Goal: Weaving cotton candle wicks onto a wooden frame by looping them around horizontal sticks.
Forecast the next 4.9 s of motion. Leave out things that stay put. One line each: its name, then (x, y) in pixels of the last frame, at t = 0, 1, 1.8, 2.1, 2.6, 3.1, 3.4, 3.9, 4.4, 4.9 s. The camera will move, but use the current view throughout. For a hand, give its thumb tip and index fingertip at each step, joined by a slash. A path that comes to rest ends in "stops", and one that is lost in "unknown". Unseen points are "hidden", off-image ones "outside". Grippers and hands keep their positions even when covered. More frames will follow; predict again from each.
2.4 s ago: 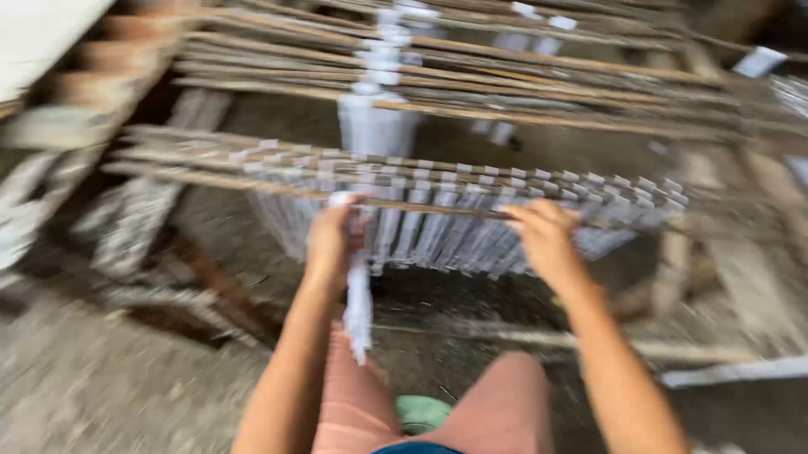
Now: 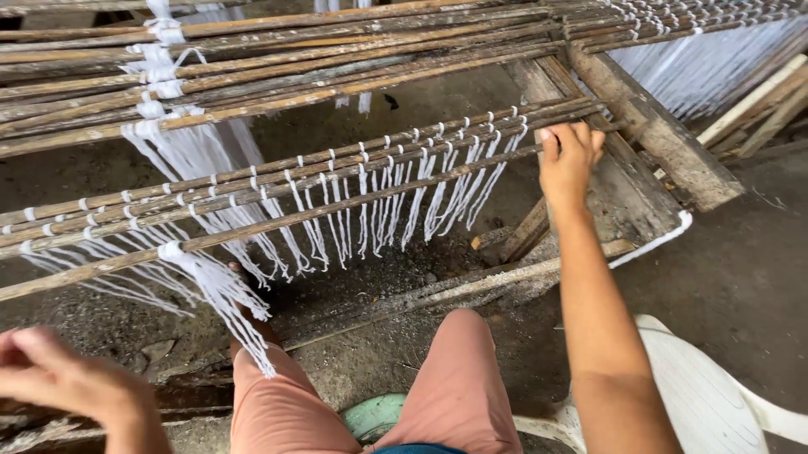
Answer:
long wooden stick: (347, 204) (285, 232) stops
bunch of white cotton wicks: (217, 288) (276, 255) (280, 263) (287, 263) (281, 269) (278, 271) (275, 276) (262, 274) (261, 264) (257, 265)
left hand: (63, 319)/(54, 320) (279, 252)/(284, 241) (292, 246)/(287, 240) (304, 249)/(302, 245) (304, 257)/(293, 255) (282, 247)/(287, 243) (250, 246)/(257, 254) (273, 251)/(277, 260) (266, 240)/(278, 258) (267, 251)/(274, 246)
right hand: (544, 134)/(546, 135) (329, 249)/(317, 243) (303, 237)/(300, 236) (313, 234)/(311, 231) (298, 250)/(299, 248) (314, 234)/(313, 232) (318, 230)/(314, 231) (334, 228)/(334, 229) (349, 225)/(347, 224) (284, 242)/(279, 240)

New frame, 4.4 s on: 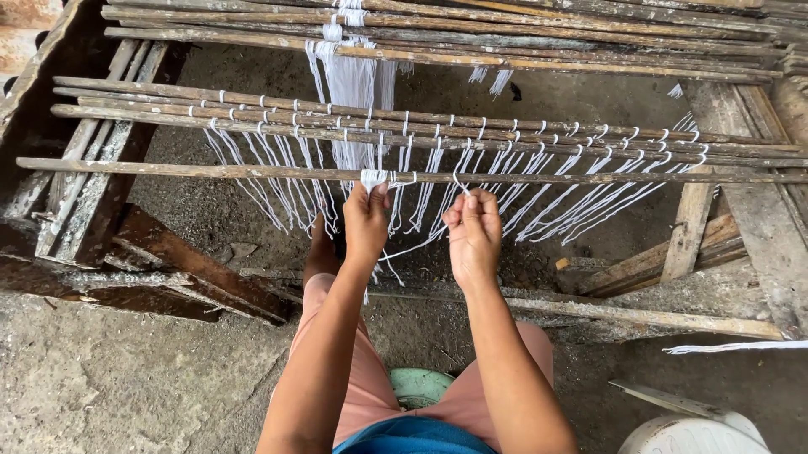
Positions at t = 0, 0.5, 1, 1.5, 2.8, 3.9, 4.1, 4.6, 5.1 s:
bunch of white cotton wicks: (375, 204) (374, 204) (370, 204) (367, 203) (357, 204) (382, 208) (379, 206) stops
left hand: (384, 185)/(388, 205) (385, 194)/(391, 193) (385, 189)/(396, 197) (377, 199)/(381, 214) (361, 212)/(354, 227) (379, 201)/(382, 199) (378, 200)/(385, 200) (380, 200)/(386, 199) (370, 197)/(383, 196)
right hand: (467, 197)/(465, 194) (403, 191)/(397, 188) (426, 233)/(406, 251) (421, 200)/(413, 191) (642, 197)/(629, 207) (524, 264)/(526, 277) (434, 246)/(434, 256) (387, 193)/(388, 189) (413, 186)/(416, 181)

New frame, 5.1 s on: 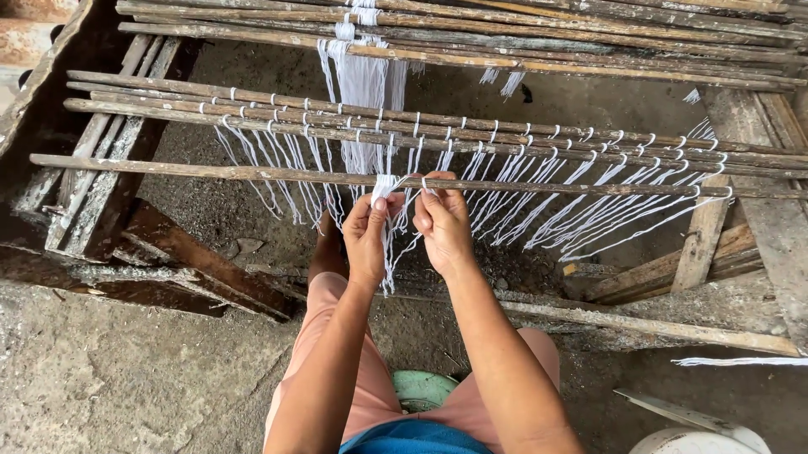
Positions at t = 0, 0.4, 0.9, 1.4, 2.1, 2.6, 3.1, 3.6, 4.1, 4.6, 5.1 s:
bunch of white cotton wicks: (384, 207) (385, 206) (386, 205) (375, 205) (379, 206) (386, 204) (384, 205) (378, 204) (354, 204) (357, 202) (366, 200)
left hand: (379, 197)/(392, 196) (384, 199)/(393, 197) (391, 205)/(395, 206) (383, 202)/(386, 203) (390, 205)/(392, 204) (391, 206)/(394, 204) (385, 203)/(392, 198) (379, 204)/(385, 201) (359, 194)/(366, 195) (364, 197)/(370, 196) (367, 196)/(374, 197)
right hand: (423, 187)/(426, 182) (445, 193)/(449, 190) (453, 194)/(431, 196) (633, 195)/(602, 205) (565, 230)/(549, 240) (403, 205)/(409, 199) (429, 193)/(431, 185) (427, 192)/(423, 190) (509, 193)/(493, 194) (568, 191)/(536, 205) (441, 305)/(449, 309)

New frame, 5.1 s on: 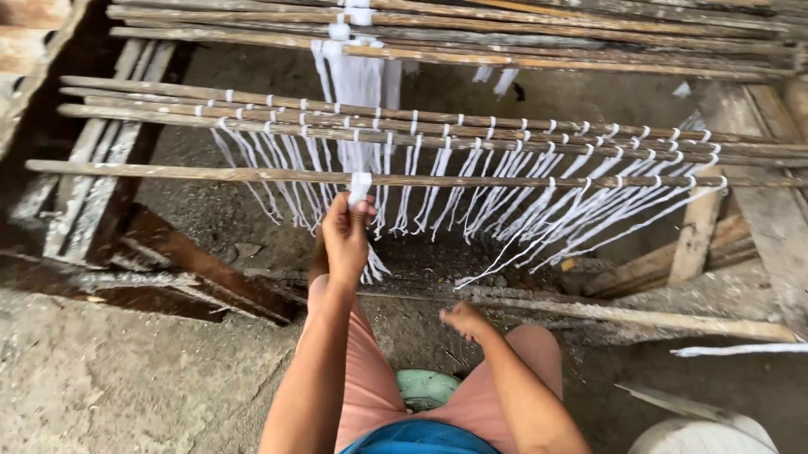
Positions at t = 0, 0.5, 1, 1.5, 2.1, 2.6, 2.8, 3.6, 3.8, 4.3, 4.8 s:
bunch of white cotton wicks: (361, 206) (358, 210) (358, 209) (348, 209) (338, 204) (339, 204) (339, 206) (337, 208) (342, 207) (340, 203) (318, 201)
left hand: (362, 201)/(369, 203) (348, 196)/(359, 195) (351, 203)/(355, 199) (329, 193)/(331, 194) (337, 202)/(341, 204) (337, 201)/(340, 201) (332, 201)/(335, 199) (332, 207)/(337, 206) (327, 213)/(338, 206) (330, 196)/(340, 195) (322, 190)/(332, 194)
right hand: (439, 308)/(447, 312) (377, 201)/(379, 195) (363, 205)/(365, 197) (407, 194)/(405, 191) (500, 195)/(477, 204) (453, 247)/(442, 255) (423, 318)/(434, 320) (389, 198)/(389, 187) (348, 203)/(356, 193) (359, 197)/(363, 194) (426, 192)/(405, 199)

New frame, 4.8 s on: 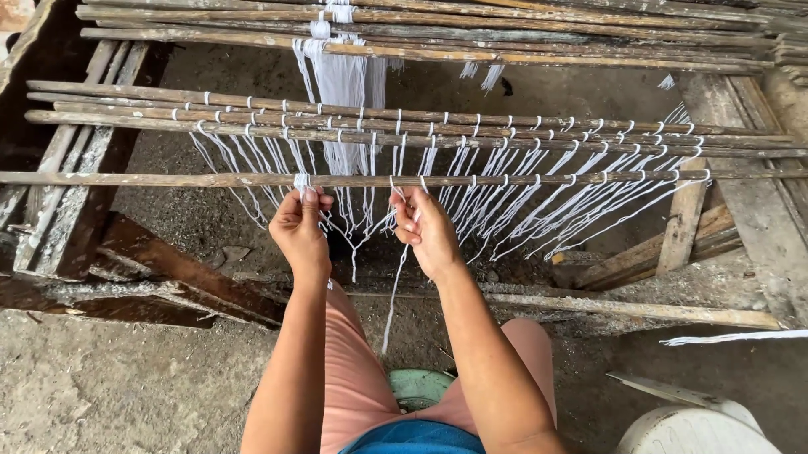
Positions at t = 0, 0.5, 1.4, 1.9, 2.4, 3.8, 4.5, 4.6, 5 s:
bunch of white cotton wicks: (307, 199) (310, 202) (299, 196) (298, 197) (302, 197) (301, 212) (300, 210) (301, 209) (293, 211)
left hand: (310, 188)/(321, 192) (311, 193)/(322, 195) (292, 207)/(306, 208) (284, 211)/(297, 216) (288, 209)/(307, 206) (287, 214)/(302, 213) (295, 211)/(308, 206) (296, 212)/(308, 207) (280, 201)/(286, 199)
right hand: (415, 187)/(395, 195) (410, 217)/(386, 239) (415, 226)/(426, 230) (429, 220)/(437, 220) (424, 240)/(434, 237) (328, 204)/(328, 197) (301, 203)/(302, 200) (302, 203)/(302, 202) (324, 193)/(319, 194)

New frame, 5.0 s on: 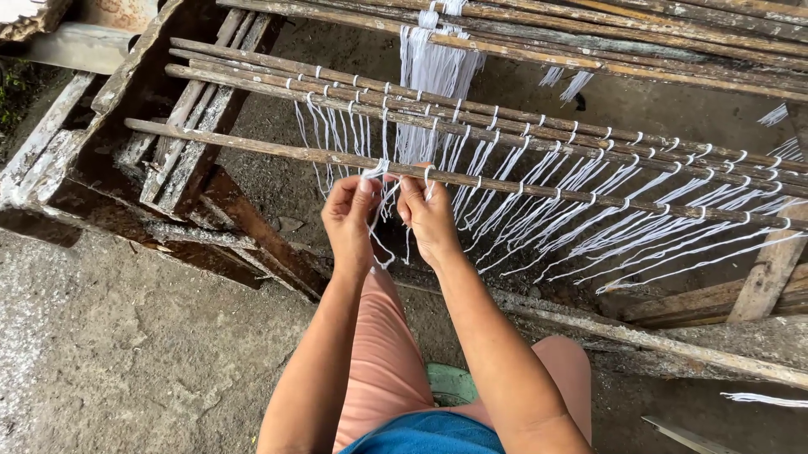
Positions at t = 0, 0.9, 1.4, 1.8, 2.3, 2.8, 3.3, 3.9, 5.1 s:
long wooden stick: (468, 180) (468, 180) (468, 180) (468, 180) (468, 180) (468, 180) (468, 180) (468, 180) (487, 195)
bunch of white cotton wicks: (375, 189) (337, 178) (339, 178) (338, 178) (308, 173) (309, 171) (311, 174) (291, 167) (514, 212)
left hand: (366, 178)/(370, 177) (336, 168)/(340, 168) (328, 172)/(333, 168) (318, 182)/(321, 183) (295, 171)/(303, 175) (290, 180)/(304, 183) (291, 185)/(297, 183) (275, 173)/(280, 172) unknown
right hand: (404, 177)/(398, 177) (440, 174)/(392, 193) (416, 315)/(423, 318) (334, 183)/(329, 174) (372, 202)/(359, 199) (391, 296)/(403, 291) (313, 175)/(309, 173) (343, 191)/(334, 187) outside

